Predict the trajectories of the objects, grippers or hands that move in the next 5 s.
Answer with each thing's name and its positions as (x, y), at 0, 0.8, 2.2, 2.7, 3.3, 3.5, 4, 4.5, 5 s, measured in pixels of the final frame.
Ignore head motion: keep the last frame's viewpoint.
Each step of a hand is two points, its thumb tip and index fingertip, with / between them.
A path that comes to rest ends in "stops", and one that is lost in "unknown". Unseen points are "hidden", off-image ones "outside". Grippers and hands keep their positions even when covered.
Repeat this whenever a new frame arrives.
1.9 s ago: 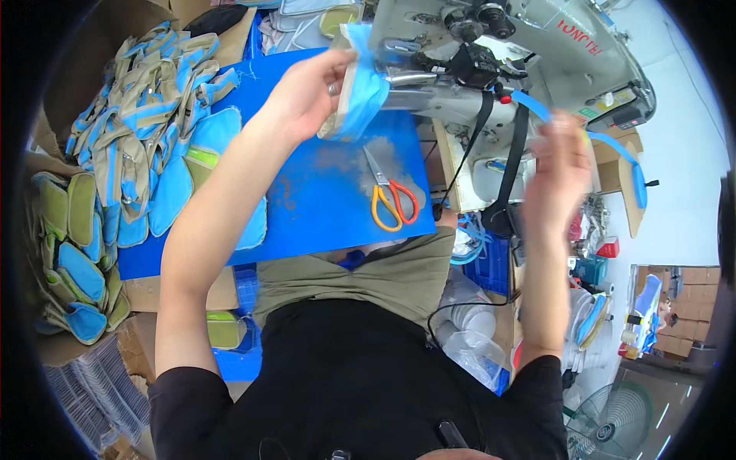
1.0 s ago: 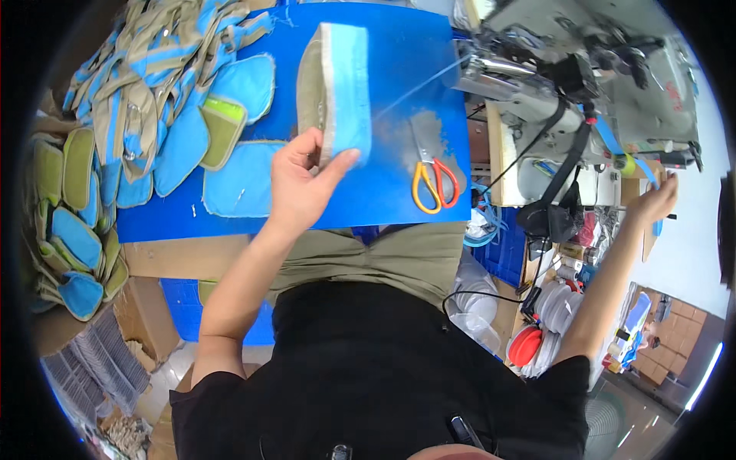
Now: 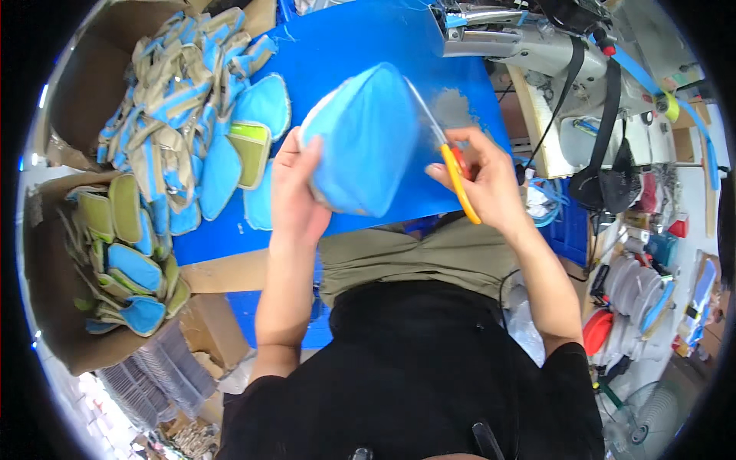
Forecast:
blue and khaki pouch with green mesh: (362, 140) (392, 162) (416, 184) (424, 195) (403, 217) (403, 218) (422, 208) (424, 218) (432, 249)
scissors with red and yellow handles: (446, 149) (465, 167) stops
left hand: (314, 143)/(326, 126) (377, 212)/(391, 184) (375, 195)/(365, 161) (361, 192)/(382, 159) (353, 168)/(359, 155) (359, 172)/(365, 156) (385, 185)/(406, 156) (385, 208)/(399, 171) (384, 224)/(394, 202)
right hand: (430, 173)/(447, 144) (446, 259)/(481, 169) (450, 206)/(459, 182) (472, 183)/(486, 146) (452, 186)/(457, 149) (458, 183)/(459, 151) (443, 206)/(461, 170) (461, 223)/(463, 201) (460, 227)/(468, 234)

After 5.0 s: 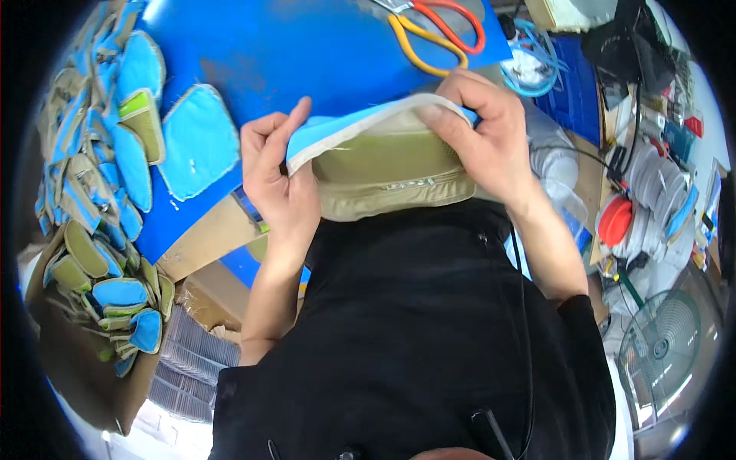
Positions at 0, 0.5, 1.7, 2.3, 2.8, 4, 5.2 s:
blue and khaki pouch with green mesh: (385, 158) (361, 208) hidden hidden hidden hidden hidden
blue and khaki zippered fabric loop: hidden hidden hidden hidden hidden (76, 149) (201, 82)
left hand: (308, 138)/(308, 102) (316, 225)/(368, 200) (309, 116)/(306, 98) (278, 86)/(278, 65) (224, 36)/(183, 28) (83, 144)/(74, 137) (72, 71)/(97, 30)
right hand: (424, 112)/(442, 121) (439, 121)/(471, 142) (440, 61)/(448, 68) (391, 114)/(370, 78) (432, 84)/(438, 33) (398, 90)/(390, 62) (372, 179)/(385, 158)

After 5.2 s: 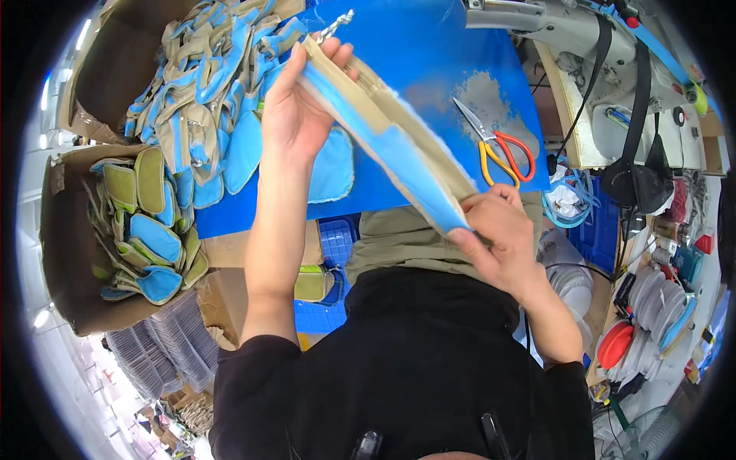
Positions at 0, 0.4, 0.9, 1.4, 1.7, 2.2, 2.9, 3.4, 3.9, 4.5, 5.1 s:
blue and khaki zippered fabric loop: (389, 140) (396, 136) (408, 168) (406, 172) (402, 171) (396, 171) (429, 173) (417, 193) (407, 247) (360, 251) (400, 177)
blue panel with green mesh pocket: (330, 167) (330, 167) (330, 167) (330, 167) (330, 167) (330, 167) (330, 167) (342, 195) (284, 114) (301, 96) (371, 82)
left hand: (291, 54)/(320, 44) (284, 56)/(313, 44) (350, 104)/(373, 86) (336, 114)/(359, 91) (319, 118)/(347, 92) (316, 124)/(347, 92) (384, 190)/(399, 179) (328, 242)/(321, 224) (222, 146)/(224, 131) (263, 155)/(285, 104) (369, 121)/(402, 121)
right hand: (451, 236)/(462, 226) (468, 226)/(474, 216) (435, 200)/(440, 177) (435, 204)/(443, 189) (434, 196)/(444, 193) (432, 194)/(434, 192) (465, 193)/(471, 192) (454, 219)/(453, 215) (445, 286)/(432, 281) (403, 233)/(395, 229) (435, 169)/(436, 163)

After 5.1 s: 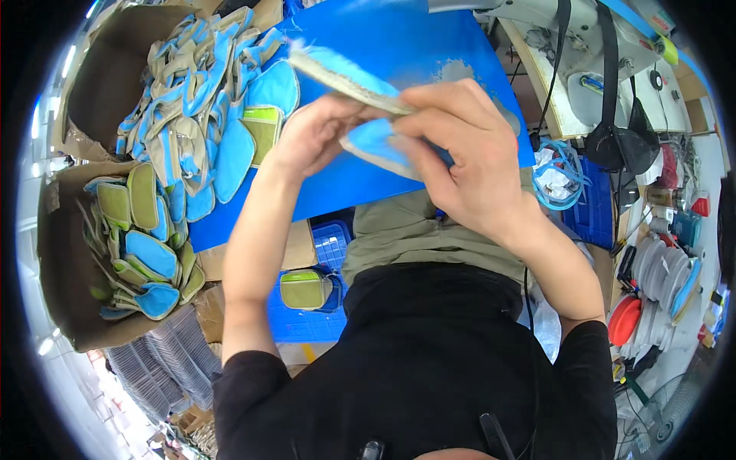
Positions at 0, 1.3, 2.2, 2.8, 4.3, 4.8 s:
blue and khaki zippered fabric loop: (377, 147) (381, 145) (394, 142) (402, 146) (393, 35) (395, 24)
blue panel with green mesh pocket: (348, 78) (413, 98) (431, 106) (449, 115) (441, 34) (435, 27)
left hand: (346, 105)/(377, 102) (364, 116)/(358, 106) (365, 125)/(349, 124) (369, 126)/(355, 123) outside outside
right hand: (410, 137)/(410, 130) (427, 141)/(436, 137) (437, 138)/(458, 137) (449, 138)/(473, 141) (437, 9)/(415, 13) outside/(420, 2)

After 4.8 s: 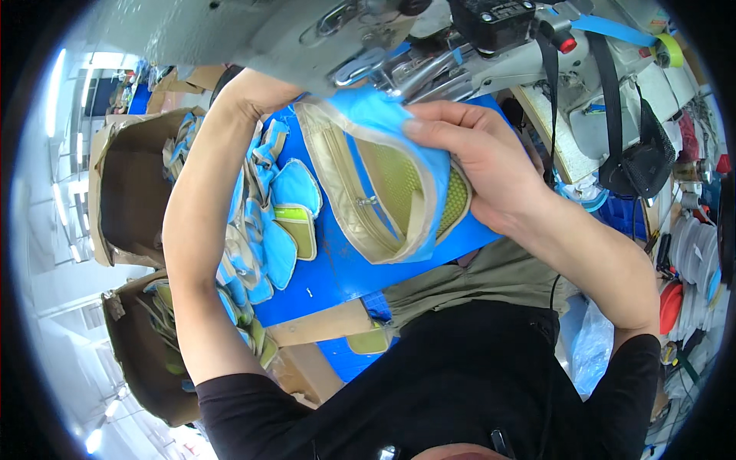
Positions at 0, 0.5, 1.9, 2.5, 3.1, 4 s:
blue and khaki zippered fabric loop: (379, 161) (373, 158) (453, 215) (455, 221) (452, 227) (445, 233)
blue panel with green mesh pocket: (414, 184) (423, 189) (472, 239) (469, 242) (462, 245) (455, 249)
left hand: (367, 76)/(367, 45) (353, 56)/(354, 27) (403, 102)/(390, 102) (414, 106)/(393, 103) (406, 98)/(394, 112) (406, 94)/(383, 95)
right hand: (410, 127)/(395, 126) (398, 119)/(387, 122) (486, 210)/(483, 206) (483, 213)/(480, 210) (479, 215)/(476, 212) (471, 219)/(468, 216)

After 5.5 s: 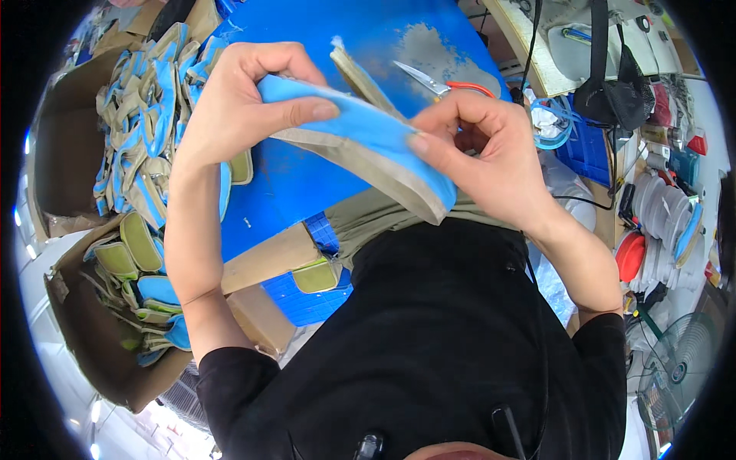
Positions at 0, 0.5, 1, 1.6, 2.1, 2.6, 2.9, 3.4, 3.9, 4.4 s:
blue and khaki zippered fabric loop: (359, 138) (353, 143) (349, 135) (344, 41) (344, 21) (354, 5) (357, 6) outside (386, 44) (377, 47)
blue panel with green mesh pocket: (368, 86) (346, 81) (340, 73) (432, 97) (410, 63) (414, 43) (415, 45) (398, 19) (464, 119) (430, 84)
left hand: (328, 116)/(315, 103) (309, 91)/(290, 90) (309, 77)/(287, 74) outside outside outside outside (377, 7)/outside (452, 153)/(462, 139) (396, 88)/(417, 83)
right hand: (418, 143)/(418, 138) (400, 154)/(403, 149) (391, 146)/(378, 121) (380, 24)/(354, 14) outside outside outside outside (455, 79)/(429, 101) (454, 93)/(451, 120)

